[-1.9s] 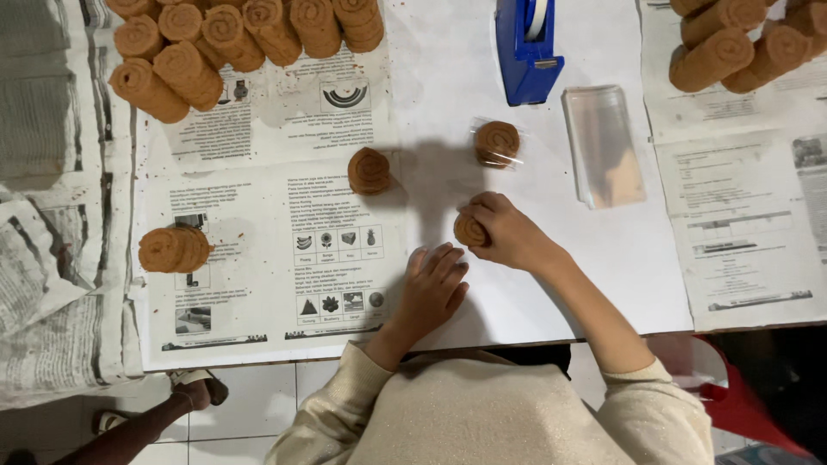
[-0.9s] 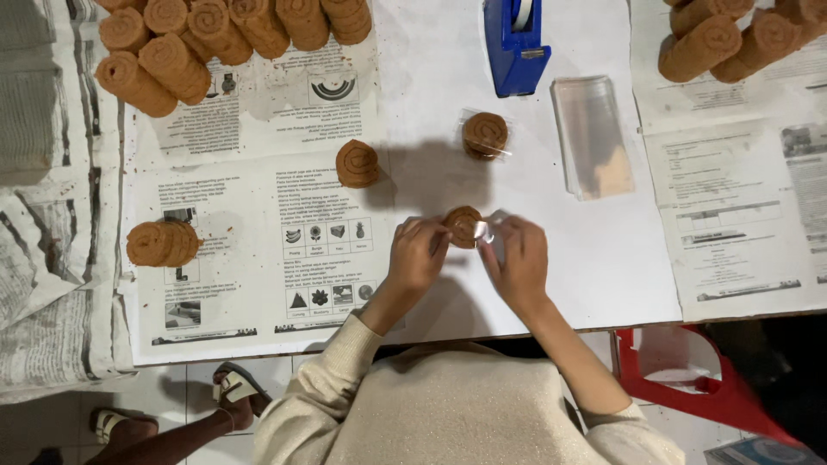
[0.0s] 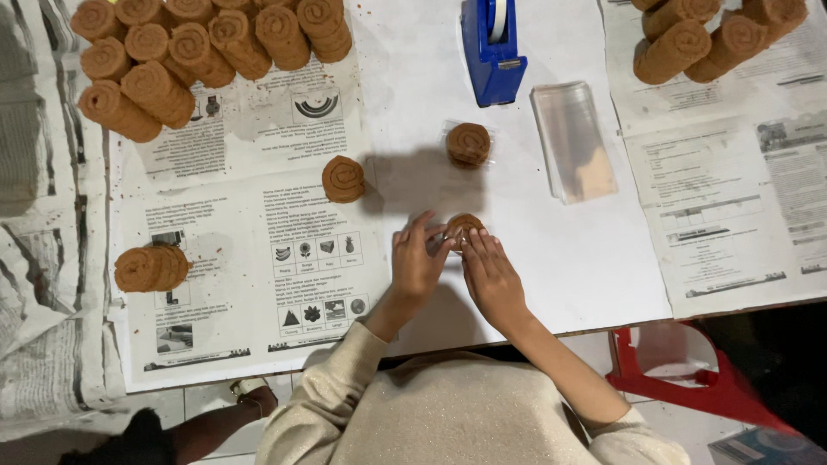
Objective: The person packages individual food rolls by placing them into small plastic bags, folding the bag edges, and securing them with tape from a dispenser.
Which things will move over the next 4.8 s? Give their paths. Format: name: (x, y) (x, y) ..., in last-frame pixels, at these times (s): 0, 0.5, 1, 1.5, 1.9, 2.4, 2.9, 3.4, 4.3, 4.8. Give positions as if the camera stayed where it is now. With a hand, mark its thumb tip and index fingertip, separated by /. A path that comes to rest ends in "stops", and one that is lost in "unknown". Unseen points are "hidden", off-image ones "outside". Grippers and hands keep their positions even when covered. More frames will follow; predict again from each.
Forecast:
brown spiral roll slice: (464, 230) (467, 227) (469, 227) (465, 228) (470, 225) (485, 213) (483, 214) stops
clear plastic wrapper: (459, 235) (465, 230) (475, 230) (467, 225) (470, 221) (492, 212) (488, 212) (484, 214) stops
left hand: (453, 242)/(434, 212) (464, 253)/(471, 239) (464, 256)/(472, 236) (455, 242)/(467, 233) (448, 239)/(461, 227) (466, 226)/(476, 218) (471, 224)/(475, 217) (466, 228)/(473, 217) (466, 231)/(481, 219) (464, 240)/(475, 232)
right hand: (463, 259)/(462, 243) (478, 246)/(477, 234) (482, 205)/(482, 196) (479, 237)/(481, 237) (483, 243)/(487, 230) (508, 55)/(511, 62) (509, 67)/(519, 69) (512, 108)/(516, 110) (481, 221)/(481, 219) (484, 219)/(494, 188)

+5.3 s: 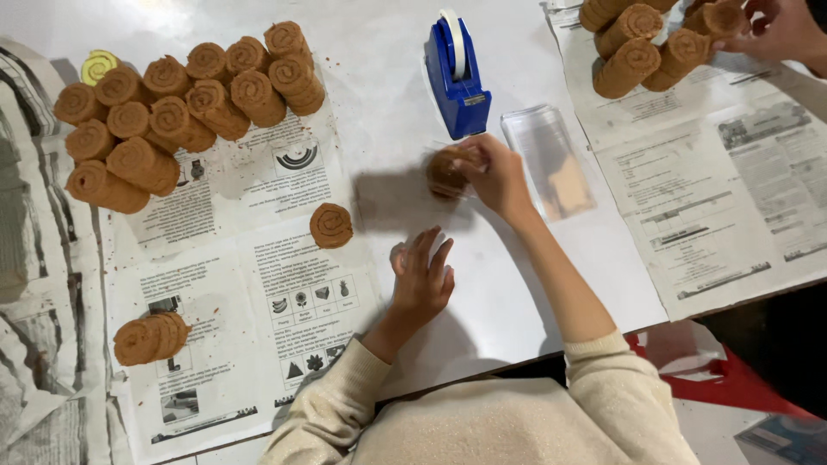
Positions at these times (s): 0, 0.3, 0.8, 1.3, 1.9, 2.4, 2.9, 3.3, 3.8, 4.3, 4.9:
brown spiral roll slice: (331, 225) (331, 225) (331, 225) (331, 225) (331, 225) (328, 229) (376, 226) (458, 274) stops
clear plastic wrapper: hidden hidden hidden (546, 156) (454, 302) (455, 302) (457, 302) (458, 302) (463, 309) (462, 280) (461, 272)
left hand: (449, 266)/(452, 240) (434, 232)/(417, 200) (418, 176)/(411, 161) (417, 216)/(407, 186) (455, 321)/(453, 303) (456, 321)/(451, 299) (455, 320)/(452, 300) (456, 323)/(452, 302) (459, 326)/(451, 312) (449, 283)/(446, 279) (450, 282)/(440, 262)
right hand: (459, 170)/(460, 149) (457, 161)/(461, 143) (488, 181)/(496, 158) (552, 186)/(549, 173) (456, 275)/(450, 268) (339, 242)/(318, 215) (382, 255)/(364, 211) (462, 295)/(450, 256) (474, 328)/(473, 299) (473, 281)/(487, 260) (466, 297)/(457, 285)

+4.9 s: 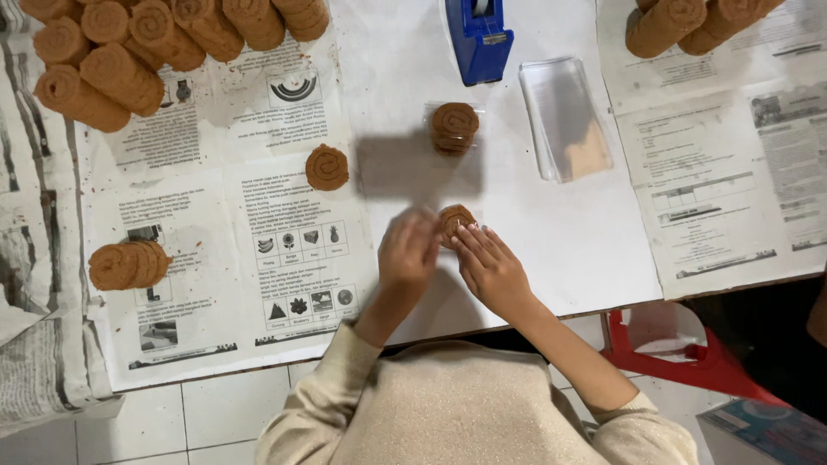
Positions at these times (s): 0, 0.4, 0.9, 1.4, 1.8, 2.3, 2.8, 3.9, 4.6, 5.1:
brown spiral roll slice: (455, 225) (456, 223) (449, 229) (456, 224) (466, 209) (466, 210) (466, 210) (460, 206) stops
clear plastic wrapper: (456, 229) (463, 226) (447, 219) (454, 221) (466, 209) (464, 210) (464, 210) (460, 210) (463, 203) (453, 204)
left hand: (444, 238)/(435, 216) (448, 255)/(456, 234) (438, 242)/(448, 232) (438, 233)/(448, 225) (439, 224)/(452, 213) (449, 225)/(452, 219) (452, 226)/(454, 217) (451, 228)/(456, 211) (441, 242)/(459, 224) (435, 234)/(443, 213)
right hand: (458, 255)/(451, 242) (471, 193)/(468, 176) (465, 230)/(464, 229) (463, 242)/(467, 225) (517, 33)/(510, 32) (491, 19)/(496, 29) (492, 56)/(496, 58) (462, 213)/(464, 215) (464, 207)/(487, 183) (465, 205)/(472, 187)

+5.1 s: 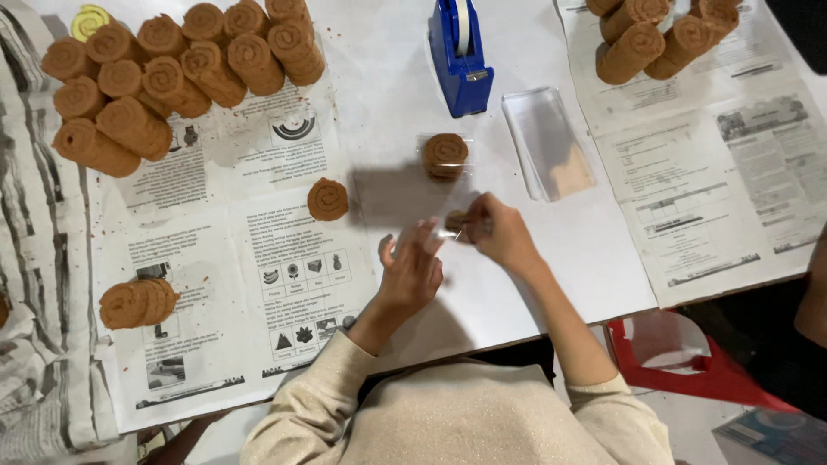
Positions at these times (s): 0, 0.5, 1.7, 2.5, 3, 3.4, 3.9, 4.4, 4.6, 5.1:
brown spiral roll slice: (461, 226) (438, 154) (453, 159) stops
brown spiral roll slice: (327, 200) (327, 200) (327, 200) (327, 200) (327, 200) (327, 200) (325, 207) (443, 249) (444, 258) (446, 263)
clear plastic wrapper: (454, 229) (433, 149) (453, 159) stops
clear plastic wrapper: hidden hidden hidden (551, 141) (465, 270) (431, 277) (434, 278) (436, 279) (440, 284) (447, 294)
left hand: (438, 258)/(445, 238) (434, 257)/(433, 229) (450, 177)/(423, 145) (455, 224)/(412, 178) (454, 283)/(448, 251) (435, 298)/(422, 271) (427, 295)/(419, 268) (429, 301)/(423, 271) (436, 305)/(424, 266) (437, 305)/(421, 269)
right hand: (465, 229)/(471, 212) (447, 154)/(443, 130) (480, 166)/(484, 141) (541, 176)/(542, 168) (472, 277)/(475, 268) (415, 243)/(410, 234) (339, 223)/(309, 184) (449, 280)/(435, 219) (453, 288)/(442, 228) (453, 291)/(443, 234)

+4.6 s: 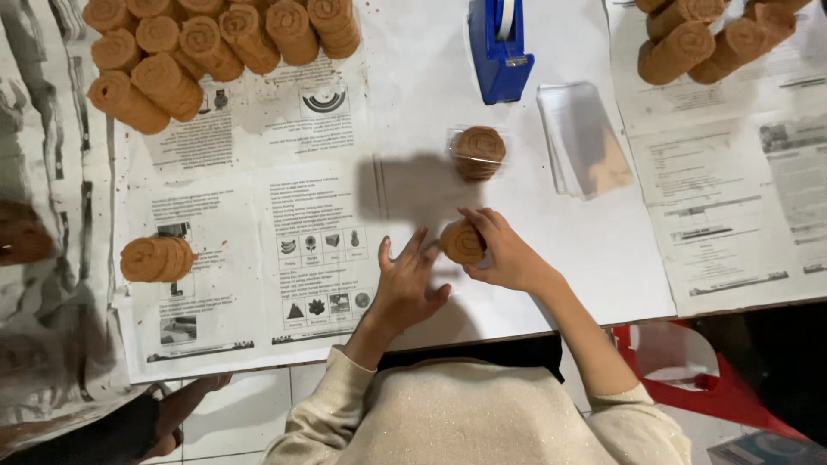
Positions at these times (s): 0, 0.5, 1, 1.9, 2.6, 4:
clear plastic wrapper: (456, 267) (462, 279) (467, 280) (463, 249) (473, 239) (470, 240)
left hand: (450, 287)/(442, 248) (450, 288)/(437, 251) (457, 310)/(450, 285) (457, 243)/(443, 226) (464, 271)/(467, 248) (448, 258)/(459, 243)
right hand: (469, 273)/(463, 211) (467, 276)/(463, 218) (483, 300)/(483, 289) (472, 271)/(470, 258) (483, 211)/(480, 204) (484, 256)/(483, 255)

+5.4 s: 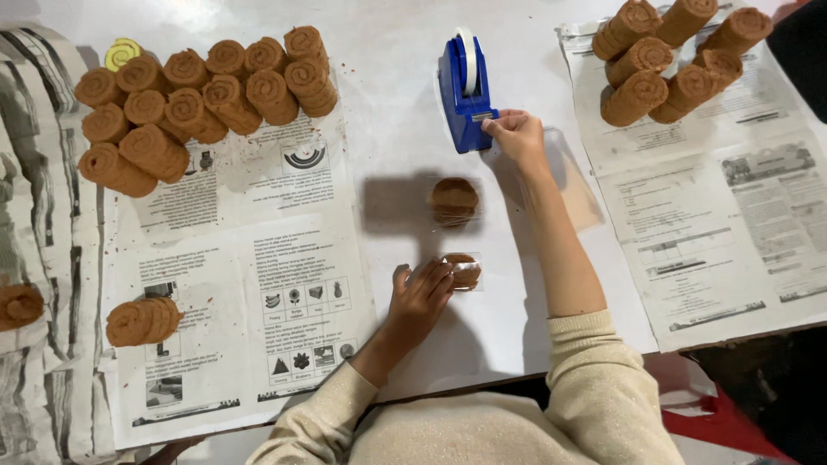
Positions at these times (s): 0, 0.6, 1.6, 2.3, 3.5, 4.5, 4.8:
brown spiral roll slice: (460, 271) (460, 270) (458, 273) (455, 191) (405, 134) (399, 122) (399, 122)
stack of wrapped roll slices: (454, 205) (454, 205) (454, 205) (454, 205) (405, 150) (401, 135) (401, 135)
clear plastic wrapper: (461, 271) (461, 272) (459, 272) (450, 191) (403, 135) (400, 124) (400, 124)
left hand: (454, 291)/(454, 277) (452, 288)/(452, 277) (454, 288)/(461, 285) (412, 224)/(407, 202) (383, 141)/(384, 131) (535, 244)/(537, 209) (518, 243)/(518, 204)
right hand: (485, 124)/(489, 127) (483, 205)/(487, 204) (461, 270)/(474, 252) (467, 177)/(483, 164) (412, 129)/(419, 133) (581, 183)/(589, 187) (582, 190)/(578, 175)

